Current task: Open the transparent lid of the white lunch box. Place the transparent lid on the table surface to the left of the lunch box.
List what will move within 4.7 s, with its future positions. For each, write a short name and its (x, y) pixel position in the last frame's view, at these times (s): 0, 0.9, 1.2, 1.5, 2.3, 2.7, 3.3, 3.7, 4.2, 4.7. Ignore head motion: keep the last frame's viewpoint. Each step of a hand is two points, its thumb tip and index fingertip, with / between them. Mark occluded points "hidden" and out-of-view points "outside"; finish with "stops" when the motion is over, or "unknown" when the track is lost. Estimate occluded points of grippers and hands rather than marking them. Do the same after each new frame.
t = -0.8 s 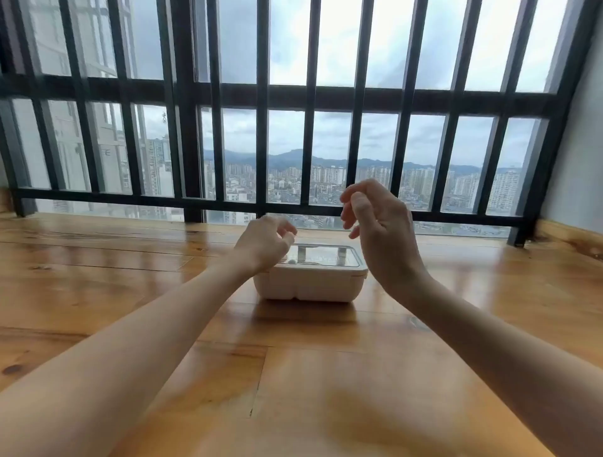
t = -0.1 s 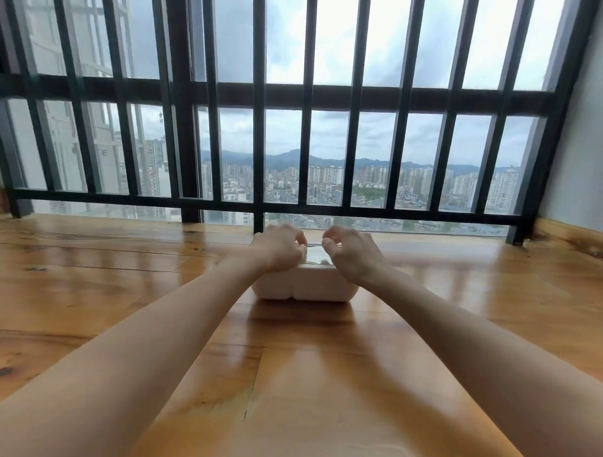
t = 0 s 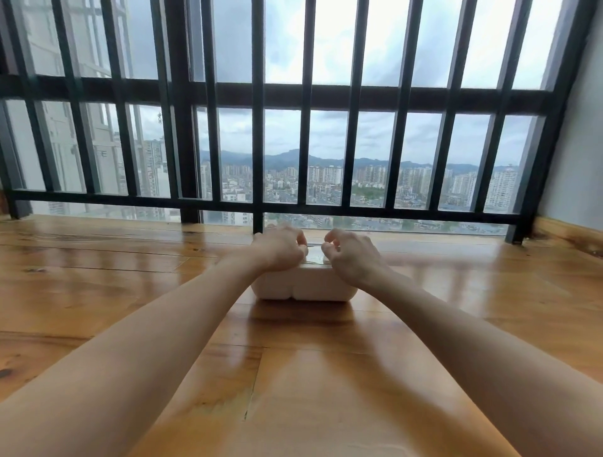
transparent plastic lid: (310, 254) (309, 253) (310, 252) (312, 249) (314, 236) (312, 231) (269, 219) (230, 237) (217, 268) (214, 276)
left hand: (304, 246)/(305, 246) (304, 241)/(296, 241) (306, 239)/(296, 241) (305, 237)/(298, 243) (304, 253)/(314, 233) (303, 248)/(315, 226) (275, 234)/(267, 214) (243, 244)/(223, 234) (234, 266)/(205, 253) (234, 273)/(204, 262)
right hand: (324, 240)/(325, 239) (324, 243)/(336, 235) (317, 241)/(338, 232) (311, 254)/(336, 230) (315, 239)/(346, 213) (321, 240)/(349, 219) (324, 251)/(334, 239) (326, 251)/(332, 243) (326, 251)/(330, 244) (329, 247)/(329, 246)

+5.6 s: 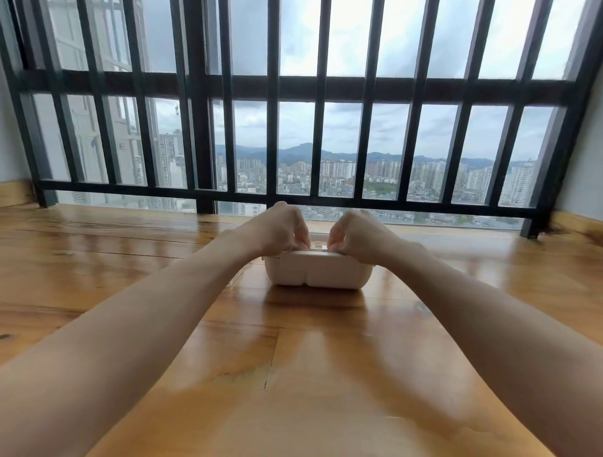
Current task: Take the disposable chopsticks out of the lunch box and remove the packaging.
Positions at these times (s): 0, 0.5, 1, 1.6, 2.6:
disposable chopsticks: (318, 250) (319, 247) (319, 239) (326, 237) (321, 304)
left hand: (305, 248)/(308, 246) (306, 247)/(308, 248) (305, 235)/(309, 237) (317, 235)/(325, 232) (312, 303)/(318, 300)
right hand: (333, 248)/(328, 250) (332, 244)/(328, 252) (334, 240)/(329, 242) (340, 235)/(333, 238) (334, 304)/(329, 306)

